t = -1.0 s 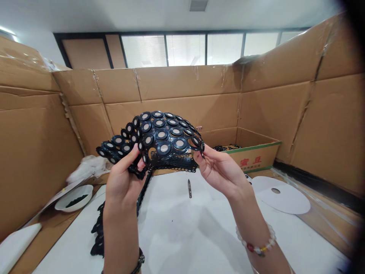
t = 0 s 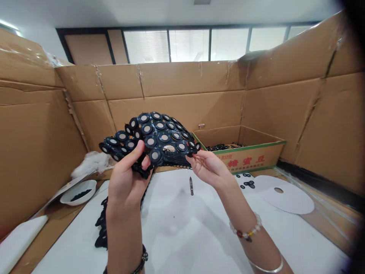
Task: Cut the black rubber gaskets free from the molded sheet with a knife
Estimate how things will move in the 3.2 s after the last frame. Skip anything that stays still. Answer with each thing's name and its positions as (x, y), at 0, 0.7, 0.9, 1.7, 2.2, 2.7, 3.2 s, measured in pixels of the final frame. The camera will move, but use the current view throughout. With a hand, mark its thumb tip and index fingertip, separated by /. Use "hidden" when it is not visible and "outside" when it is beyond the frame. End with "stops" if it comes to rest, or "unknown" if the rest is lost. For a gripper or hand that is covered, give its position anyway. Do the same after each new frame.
black molded rubber gasket sheet: (154, 138) (147, 150) (161, 145) (171, 146) (172, 147) (175, 148) (177, 149)
left hand: (146, 139)/(141, 148) (158, 140)/(158, 144) (174, 143)/(171, 145) (185, 145)/(185, 149) (187, 147)/(185, 153) (178, 144)/(187, 149) (177, 149)/(183, 152)
right hand: (188, 149)/(188, 144) (195, 141)/(187, 142) (176, 157)/(193, 154) (184, 148)/(194, 161) (188, 147)/(187, 170) (194, 139)/(183, 155) (200, 137)/(193, 159)

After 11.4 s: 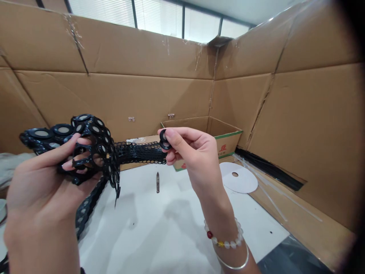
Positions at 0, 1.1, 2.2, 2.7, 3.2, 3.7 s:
black molded rubber gasket sheet: (84, 143) (78, 142) (123, 150) (103, 143) (57, 143) (47, 156)
black rubber gasket ring: (165, 139) (171, 131) hidden hidden hidden hidden
left hand: (82, 143)/(72, 141) (77, 146)/(64, 143) (141, 167)/(130, 142) (125, 143)/(112, 137) (62, 136)/(59, 140) (54, 149)/(44, 163)
right hand: (164, 129)/(159, 133) (172, 125)/(172, 121) (181, 129)/(179, 127) (159, 132)/(162, 156) (104, 175)/(123, 153) (84, 202)/(101, 173)

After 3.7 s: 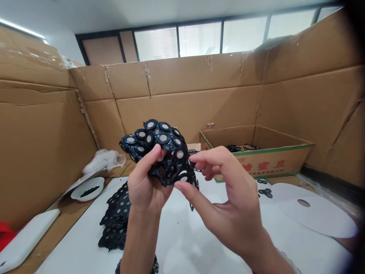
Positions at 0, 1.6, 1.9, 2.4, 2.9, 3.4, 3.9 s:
black molded rubber gasket sheet: (161, 148) (92, 151) (116, 144) (165, 160) (195, 151) (178, 143) (170, 143)
left hand: (158, 144)/(158, 152) (94, 143)/(83, 156) (129, 144)/(118, 141) (178, 178)/(171, 154) (187, 156)/(189, 162) (178, 146)/(171, 145) (179, 142)/(184, 143)
right hand: (180, 179)/(191, 162) (274, 129)/(263, 125) (215, 140)/(205, 151) (206, 145)/(189, 150) (222, 149)/(228, 131) (198, 161)/(196, 147) (192, 164)/(194, 141)

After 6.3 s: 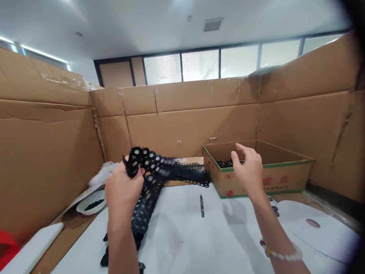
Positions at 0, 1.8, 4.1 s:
black molded rubber gasket sheet: (146, 162) (175, 159) (159, 150)
left hand: (143, 165)/(138, 169) (180, 160)/(173, 161) (168, 155)/(168, 152)
right hand: (232, 150)/(233, 145) (196, 197)/(192, 211) (221, 151)/(221, 155)

